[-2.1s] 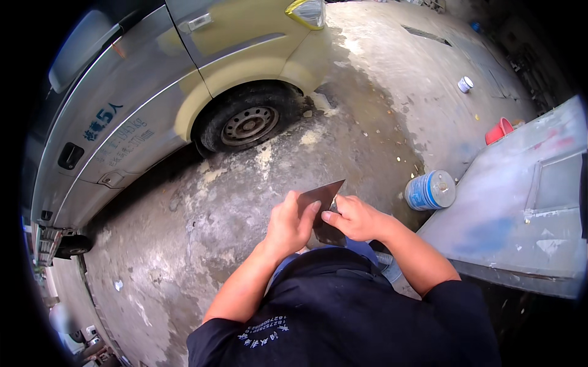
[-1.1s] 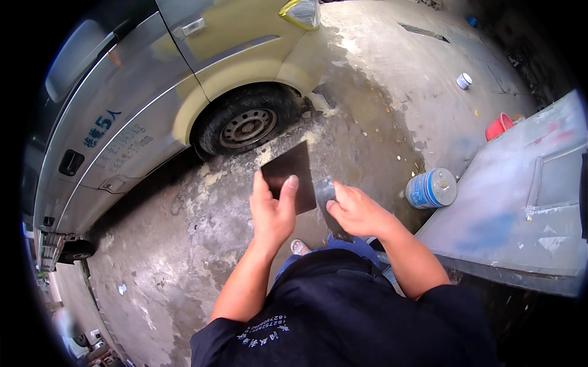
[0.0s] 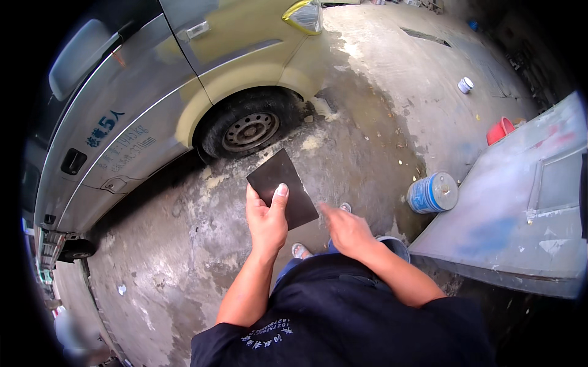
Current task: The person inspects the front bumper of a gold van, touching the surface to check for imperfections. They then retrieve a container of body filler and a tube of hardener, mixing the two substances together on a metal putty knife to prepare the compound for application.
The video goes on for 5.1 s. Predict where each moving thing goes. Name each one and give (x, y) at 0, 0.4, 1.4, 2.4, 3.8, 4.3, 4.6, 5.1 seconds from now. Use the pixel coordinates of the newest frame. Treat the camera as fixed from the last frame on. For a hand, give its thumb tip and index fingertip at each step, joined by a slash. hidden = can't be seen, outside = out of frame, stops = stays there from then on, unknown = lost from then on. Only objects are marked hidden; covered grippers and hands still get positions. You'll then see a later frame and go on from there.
dark rectangular putty scraper: (283, 187) (308, 203) (308, 202) (307, 228) (343, 151) (361, 150) (362, 140) (363, 142)
silver metal putty scraper: (338, 224) (341, 229) (330, 203) (310, 187) hidden (362, 142) (362, 134) (363, 138)
left hand: (284, 185)/(272, 171) (313, 202)/(307, 185) (304, 195)/(305, 187) (308, 212)/(306, 219) (332, 141)/(334, 149) (229, 126)/(231, 127) (222, 114)/(217, 114) (222, 105)/(217, 105)
right hand: (326, 231)/(323, 207) (336, 215)/(334, 217) (321, 227)/(333, 224) (318, 202)/(321, 200) (348, 151)/(348, 154) (363, 146)/(377, 152) (364, 138)/(375, 142) (364, 143)/(376, 147)

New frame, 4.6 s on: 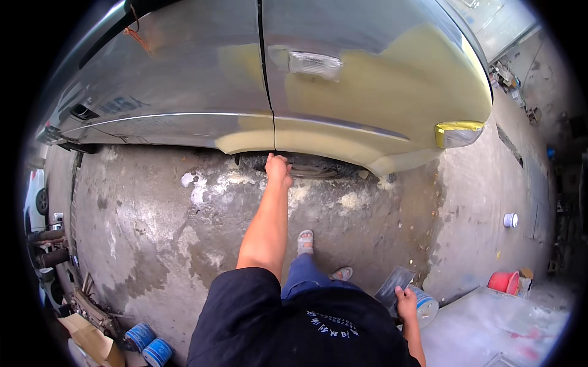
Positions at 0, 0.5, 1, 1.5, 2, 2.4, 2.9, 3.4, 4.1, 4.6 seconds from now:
dark rectangular putty scraper: (393, 288) (393, 287) (394, 290) (392, 295) (392, 296) (392, 298) (390, 303) (383, 307) (385, 311) (412, 292)
silver metal putty scraper: (398, 283) (397, 283) (397, 288) hidden hidden hidden hidden (387, 306) (390, 310) (416, 290)
left hand: (283, 158)/(277, 150) (288, 151)/(283, 144) (284, 156)/(275, 151) (283, 156)/(266, 152) (297, 151)/(273, 149) (307, 153)/(282, 145) (323, 145)/(299, 122) (327, 159)/(323, 160) (344, 167)/(339, 167) (356, 166)/(351, 168)
right hand: (397, 288)/(401, 299) (393, 288)/(398, 299) (394, 294)/(398, 305) (393, 300)/(397, 310) (392, 301)/(396, 312) (391, 303)/(394, 313) (388, 308)/(389, 318) (382, 311)/(382, 321) (389, 312)/(383, 319) (416, 293)/(411, 297)

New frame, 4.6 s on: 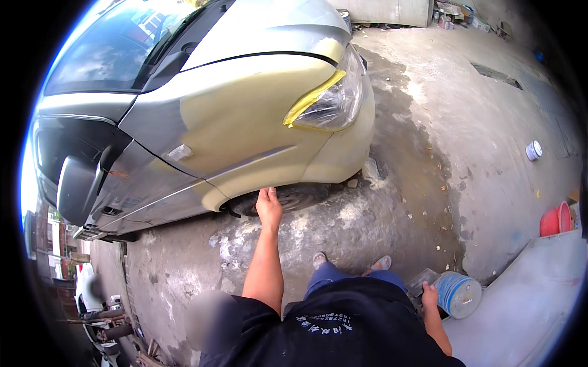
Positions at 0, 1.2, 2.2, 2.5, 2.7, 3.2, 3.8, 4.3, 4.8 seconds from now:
dark rectangular putty scraper: (421, 282) (450, 256) (458, 153) (444, 147) (442, 144) (448, 155) (452, 157) (455, 172) (457, 174)
left hand: (272, 187)/(273, 190) (241, 110)/(203, 121) (276, 73)/(243, 99) (295, 69)/(259, 80) (275, 68)/(238, 77) (311, 71)/(271, 64) (335, 59)/(309, 39) (336, 59)/(312, 37) (379, 88)/(368, 69)
right hand: (425, 282)/(422, 287) (449, 255)/(451, 266) (459, 151)/(463, 157) (445, 144)/(451, 150) (443, 141)/(448, 147) (449, 150)/(453, 157) (453, 154)/(457, 160) (455, 165)/(460, 172) (459, 171)/(462, 177)

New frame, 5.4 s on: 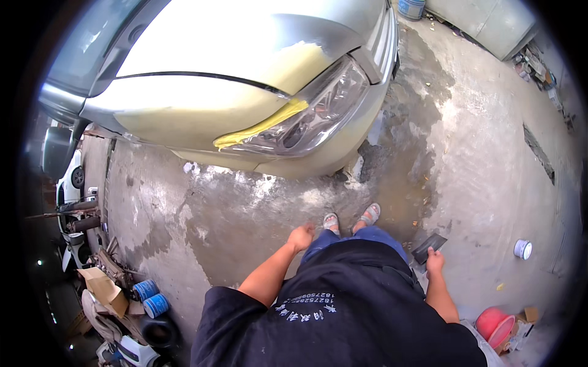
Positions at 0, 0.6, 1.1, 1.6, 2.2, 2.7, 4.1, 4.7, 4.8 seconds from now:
dark rectangular putty scraper: (427, 248) (415, 260) (434, 310) (433, 291) (432, 288) (431, 275) (387, 281) (398, 273) (415, 257)
silver metal putty scraper: hidden (419, 256) hidden hidden hidden (434, 272) (405, 261) (419, 252) (437, 245)
left hand: (315, 230)/(311, 229) (310, 221)/(312, 221) (278, 163)/(258, 166) (282, 164)/(260, 162) (295, 167)/(268, 159) (344, 230)/(337, 221) (388, 266)/(387, 260) (381, 269)/(378, 267) (377, 268)/(373, 267)
right hand: (430, 248)/(429, 255) (421, 263)/(423, 273) (433, 311)/(433, 320) (435, 295)/(436, 305) (432, 294)/(433, 303) (430, 282)/(431, 290) (398, 273)/(403, 272) (413, 262)/(415, 264) (429, 251)/(426, 257)

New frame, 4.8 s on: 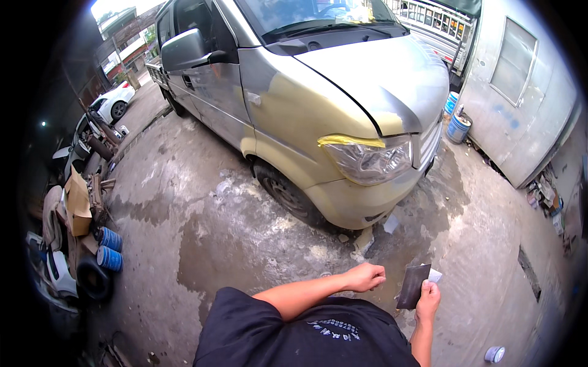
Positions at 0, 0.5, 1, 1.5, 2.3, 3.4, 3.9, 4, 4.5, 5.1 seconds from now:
dark rectangular putty scraper: (413, 286) (397, 279) (387, 227) (410, 237) (416, 241) (419, 247) (419, 246) (415, 248) (423, 242) (418, 247)
silver metal putty scraper: (433, 277) (419, 271) (411, 297) (417, 293) (402, 291) (407, 286) (412, 282) (397, 294) (411, 278) (412, 289)
left hand: (385, 280)/(380, 281) (392, 273)/(388, 276) (377, 216)/(380, 214) (406, 224)/(416, 217) (402, 222)/(425, 228) (416, 233)/(429, 244) (415, 233)/(428, 243) (414, 231)/(427, 243) (415, 233)/(430, 248) (410, 240)/(426, 244)
right hand: (426, 280)/(421, 289) (412, 275)/(410, 281) (420, 289)/(415, 297) (424, 286)/(428, 273) (411, 280)/(404, 270) (417, 273)/(411, 262) (422, 270)/(417, 259) (406, 282)/(401, 271) (420, 265)/(417, 253) (421, 278)/(420, 267)

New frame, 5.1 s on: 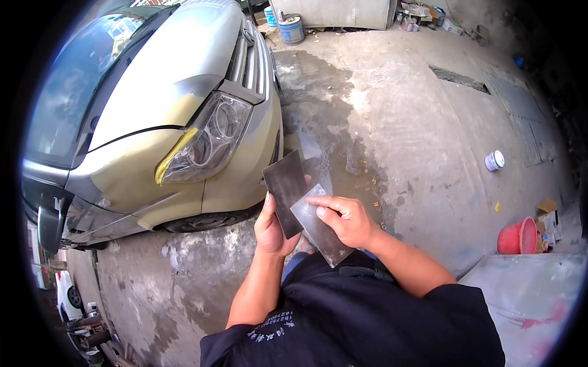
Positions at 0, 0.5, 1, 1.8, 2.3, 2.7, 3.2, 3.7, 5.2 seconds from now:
dark rectangular putty scraper: (286, 188) (300, 207) (299, 214) (307, 233) (301, 229) (293, 208) (300, 220) (302, 203) (281, 173)
silver metal putty scraper: (323, 226) (334, 188) (334, 208) (347, 180) (323, 192) (330, 221) (321, 203) (336, 202) (318, 233)
left hand: (268, 193)/(294, 174) (283, 201)/(304, 188) (289, 203)/(307, 194) (290, 217)/(319, 223) (283, 214)/(313, 216) (260, 197)/(298, 186) (270, 208)/(305, 192) (293, 202)/(277, 185) (274, 178)/(269, 147)
right hand: (321, 209)/(311, 199) (336, 173)/(325, 163) (334, 203)/(320, 196) (345, 168)/(330, 158) (334, 213)/(338, 211) (324, 215)/(337, 209) (316, 189)/(326, 189) (330, 186)/(335, 187) (315, 216)/(302, 208)

